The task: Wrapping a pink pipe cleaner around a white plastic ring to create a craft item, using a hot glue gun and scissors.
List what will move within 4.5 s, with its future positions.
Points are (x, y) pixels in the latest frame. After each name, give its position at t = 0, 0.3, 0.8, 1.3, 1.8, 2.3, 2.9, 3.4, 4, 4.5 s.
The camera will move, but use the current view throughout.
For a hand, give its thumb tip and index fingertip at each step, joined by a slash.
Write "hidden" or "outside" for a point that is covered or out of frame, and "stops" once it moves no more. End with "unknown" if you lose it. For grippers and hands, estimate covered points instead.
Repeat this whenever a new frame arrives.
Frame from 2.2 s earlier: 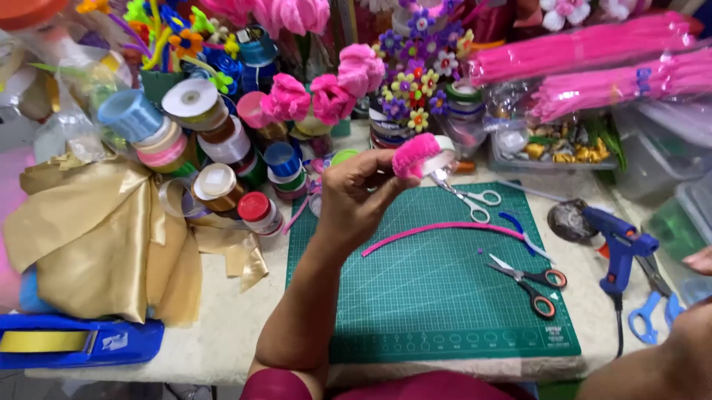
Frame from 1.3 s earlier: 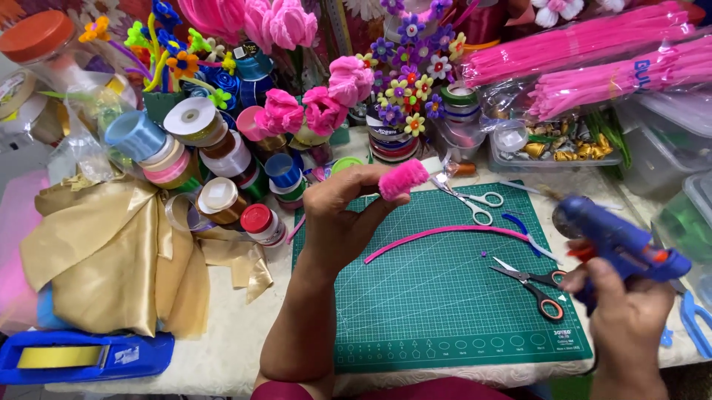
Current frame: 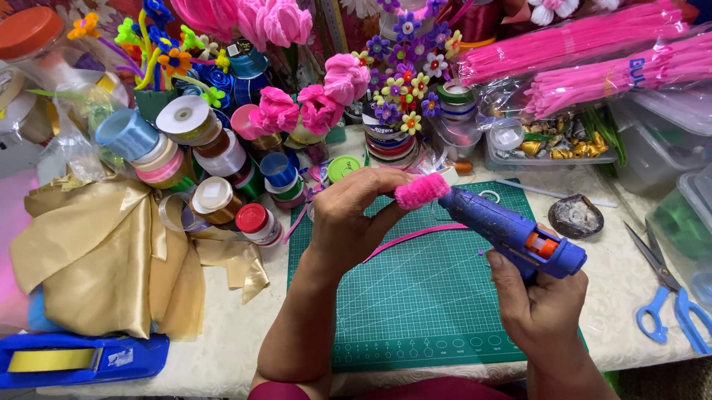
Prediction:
white ring partly wrapped in pink: (425, 189) (426, 188) (424, 186) (427, 189) (420, 181) (395, 171) (389, 171) (407, 189) (413, 192) (414, 191)
blue hot glue gun: (514, 234) (513, 235) (513, 238) (515, 235) (511, 241) (641, 212) (617, 228) stops
left hand: (416, 199)/(410, 187) (415, 198)/(410, 187) (414, 196)/(408, 183) (416, 197)/(413, 185) (412, 193)/(404, 182) (402, 199)/(389, 181) (398, 198)/(386, 183) (410, 220)/(405, 201) (412, 221)/(408, 206) (423, 219)/(411, 203)
right hand: (496, 257)/(503, 256) (496, 256)/(504, 262) (497, 261)/(507, 273) (496, 258)/(507, 259) (503, 268)/(522, 247) (624, 224)/(633, 230) (606, 243)/(660, 225) (470, 230)/(479, 194) (418, 215)/(423, 197) (424, 216)/(425, 191)

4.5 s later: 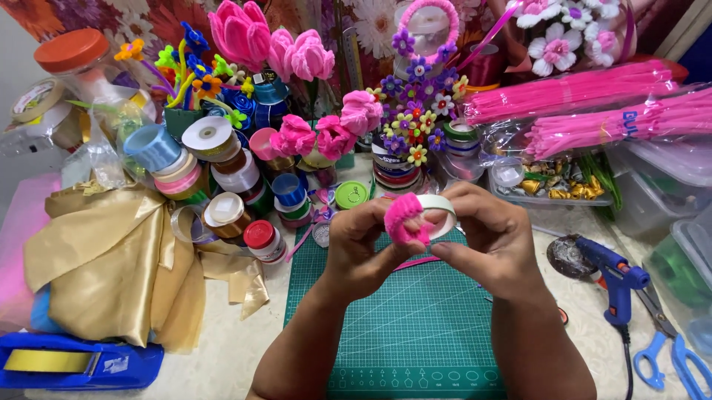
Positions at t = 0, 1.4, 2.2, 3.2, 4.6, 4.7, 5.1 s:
white ring partly wrapped in pink: (419, 220) (452, 236) (433, 236) (428, 235) (420, 239) (414, 235) (359, 219)
left hand: (427, 246)/(416, 231) (426, 230)/(435, 230) (421, 216)/(422, 210) (422, 212)/(419, 202) (413, 214)/(419, 207) (413, 212)/(422, 205) (371, 206)/(369, 192)
right hand: (427, 244)/(430, 220) (439, 217)/(440, 210) (415, 216)/(426, 204) (431, 214)/(429, 207) (430, 213)/(426, 209) (430, 212)/(428, 208) (402, 228)/(396, 219)

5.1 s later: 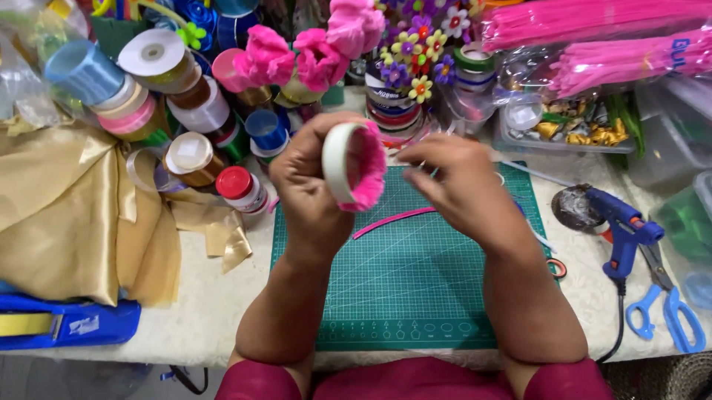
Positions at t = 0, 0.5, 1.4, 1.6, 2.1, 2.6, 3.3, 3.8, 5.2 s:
white ring partly wrapped in pink: (354, 167) (316, 144) (393, 164) (400, 170) (409, 174) (419, 180) (406, 184) (407, 203) (425, 192)
pink pipe cleaner: (421, 211) (448, 209) (467, 160) (472, 163) (466, 160) (461, 161) (470, 167) (477, 171) (422, 108)
left hand: (370, 150)/(368, 131) (319, 113)/(331, 112) (391, 140)/(398, 137) (400, 148)/(407, 140) (406, 156)/(410, 149) (412, 161)/(413, 152) (412, 162)/(412, 158) (425, 184)/(425, 181) (427, 167)/(430, 159)
right hand: (401, 175)/(395, 164) (371, 210)/(369, 211) (433, 151)/(429, 148) (432, 152)/(429, 143) (432, 149)/(428, 147) (429, 151)/(428, 149) (427, 157)/(427, 154) (433, 178)/(441, 177) (436, 163)/(439, 150)

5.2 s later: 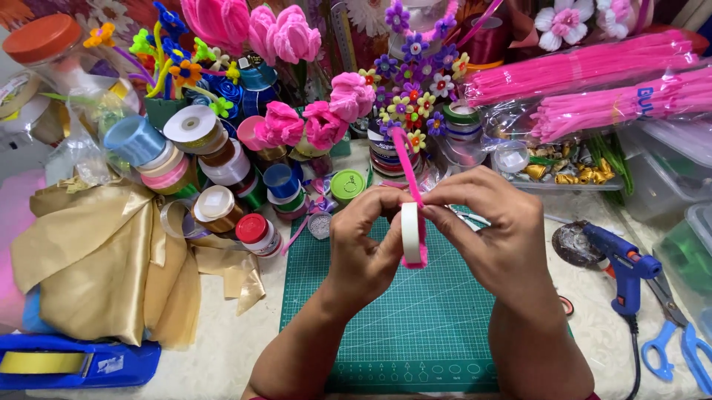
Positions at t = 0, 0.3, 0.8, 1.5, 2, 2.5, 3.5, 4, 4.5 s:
white ring partly wrapped in pink: (413, 234) (418, 246) (416, 262) (426, 266) (431, 264) (429, 243) (429, 209) (429, 200) (417, 203)
pink pipe cleaner: (406, 164) (384, 163) (362, 176) (360, 191) (328, 223) (307, 242) (260, 250) (306, 290) (280, 288)
left hand: (412, 213)/(416, 205) (407, 225)/(408, 212) (405, 233)/(404, 229) (430, 236)/(426, 224) (428, 236)/(424, 225) (417, 223)/(413, 208) (410, 193)/(410, 189) (404, 190)/(401, 184) (399, 187)/(398, 186)
right hand: (421, 210)/(422, 198) (424, 216)/(423, 204) (420, 233)/(420, 223) (440, 240)/(440, 227) (436, 233)/(437, 222) (426, 214)/(433, 205) (418, 184)/(417, 187) (409, 181)/(410, 181) (446, 199)/(441, 175)

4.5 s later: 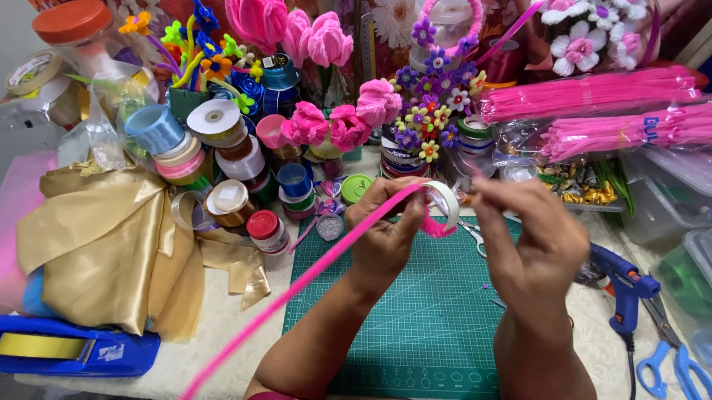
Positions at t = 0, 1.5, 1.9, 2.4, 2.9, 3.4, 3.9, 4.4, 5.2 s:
white ring partly wrapped in pink: (439, 209) (450, 236) (427, 214) (431, 213) (442, 221) (403, 212) (385, 207) (417, 213) (413, 224)
pink pipe cleaner: (300, 283) (551, 199) (491, 247) (478, 267) (483, 284) (375, 249) (422, 231) (413, 207) (438, 224)
left hand: (423, 191)/(422, 192) (436, 213)/(439, 213) (413, 197)/(417, 198) (419, 197)/(420, 197) (429, 205)/(427, 204) (386, 201)/(385, 192) (364, 192)/(365, 184) (393, 193)/(398, 183) (414, 208)/(411, 200)
right hand: (473, 205)/(469, 183) (534, 259)/(589, 246) (469, 230)/(471, 171) (436, 207)/(440, 155) (441, 210)/(455, 152) (440, 200)/(431, 193) (444, 209)/(439, 193) (413, 220)/(413, 193) (433, 201)/(430, 203)

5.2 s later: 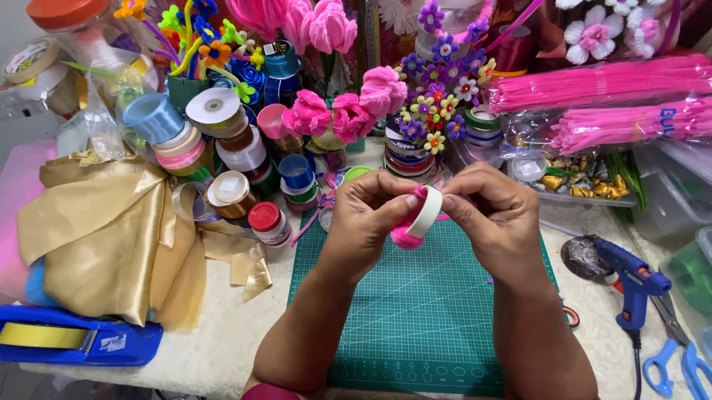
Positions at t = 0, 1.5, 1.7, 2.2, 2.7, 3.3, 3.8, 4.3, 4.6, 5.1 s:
white ring partly wrapped in pink: (417, 217) (432, 178) (442, 185) (395, 166) (386, 166) (429, 189) (459, 218) (463, 228) (471, 226) (452, 217)
pink pipe cleaner: (443, 217) (447, 239) (447, 237) (446, 197) (457, 197) (458, 230) (498, 286) (508, 299) (531, 290) (482, 270)
left hand: (418, 200)/(415, 192) (439, 204)/(437, 195) (434, 202)/(438, 202) (372, 174)/(387, 177) (358, 169)/(360, 165) (401, 184)/(400, 186) (432, 208)/(440, 202) (440, 220)/(437, 223) (448, 224)/(444, 225) (425, 205)/(422, 205)
right hand: (437, 194)/(435, 195) (449, 195)/(448, 193) (447, 195)/(446, 198) (459, 204)/(453, 198) (533, 209)/(536, 201) (479, 222)/(485, 216) (465, 212)/(470, 190) (457, 225)/(446, 205) (470, 227)/(451, 212) (477, 211)/(461, 200)

